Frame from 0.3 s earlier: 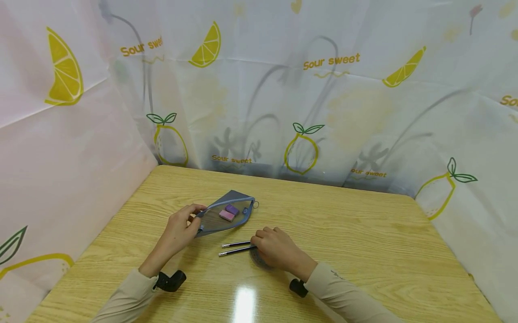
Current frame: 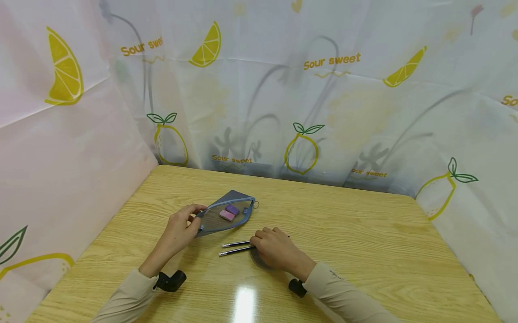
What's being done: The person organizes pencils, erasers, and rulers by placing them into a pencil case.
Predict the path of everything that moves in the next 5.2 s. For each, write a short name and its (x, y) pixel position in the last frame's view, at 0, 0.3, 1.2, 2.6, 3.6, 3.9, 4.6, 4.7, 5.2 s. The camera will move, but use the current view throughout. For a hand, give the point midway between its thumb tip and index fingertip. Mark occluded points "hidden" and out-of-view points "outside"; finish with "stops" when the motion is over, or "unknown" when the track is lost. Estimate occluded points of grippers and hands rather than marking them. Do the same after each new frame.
black pencil with white eraser tip: (252, 249) (251, 249) (252, 247) (252, 247) (248, 243) (248, 237) (250, 232) stops
right hand: (250, 249) (250, 248) (251, 248) (249, 245) (245, 244) (246, 238) (247, 232) stops

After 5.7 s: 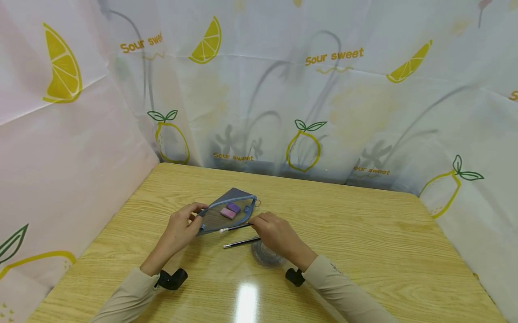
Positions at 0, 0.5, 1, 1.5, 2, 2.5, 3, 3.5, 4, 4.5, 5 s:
black pencil with white eraser tip: (252, 224) (251, 220) (252, 215) (251, 214) (249, 212) (245, 210) (237, 212) (233, 212) (228, 212) (226, 214) (224, 215)
right hand: (246, 227) (244, 223) (241, 219) (238, 216) (237, 213) (230, 213) (228, 215) (226, 215) (223, 214) (222, 213) (219, 216)

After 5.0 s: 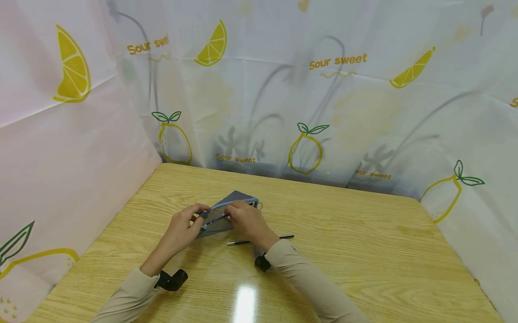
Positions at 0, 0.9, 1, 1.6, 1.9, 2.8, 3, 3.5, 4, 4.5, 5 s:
right hand: (222, 217) (218, 220) (218, 220) (219, 219) (220, 219) (222, 218) (223, 218) (223, 218) (227, 218) (231, 219) (238, 219)

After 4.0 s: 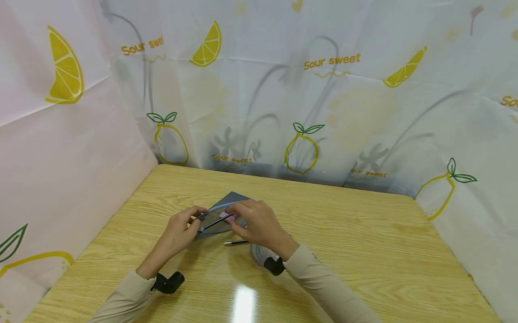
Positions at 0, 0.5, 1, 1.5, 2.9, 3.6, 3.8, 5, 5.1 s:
right hand: (224, 218) (227, 219) (234, 219) (242, 222) (255, 234) (261, 238) stops

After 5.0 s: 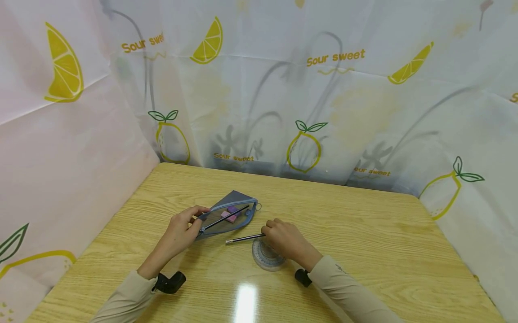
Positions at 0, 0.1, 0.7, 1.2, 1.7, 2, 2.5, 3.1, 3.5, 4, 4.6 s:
black pencil with white eraser tip: (259, 236) (259, 235) (258, 231) (258, 230) (258, 228) (259, 225) (260, 222) (260, 220) (256, 220) (248, 221) (240, 224)
right hand: (261, 238) (260, 238) (261, 232) (262, 229) (261, 227) (259, 225) (258, 224) (255, 222) (251, 222) (245, 223) (237, 222)

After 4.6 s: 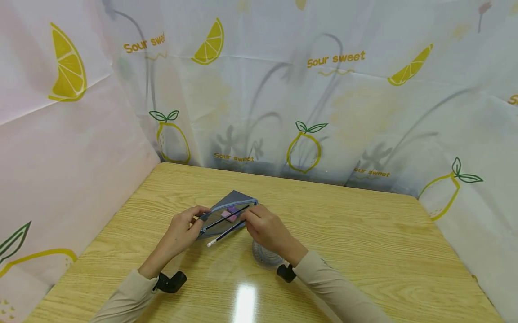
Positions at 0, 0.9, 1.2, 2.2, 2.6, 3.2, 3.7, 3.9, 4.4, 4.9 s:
black pencil with white eraser tip: (240, 223) (234, 219) (232, 220) (229, 217) (228, 216) (227, 215) (225, 216) stops
right hand: (238, 221) (231, 221) (230, 220) (229, 215) (229, 214) (228, 212) (225, 218) stops

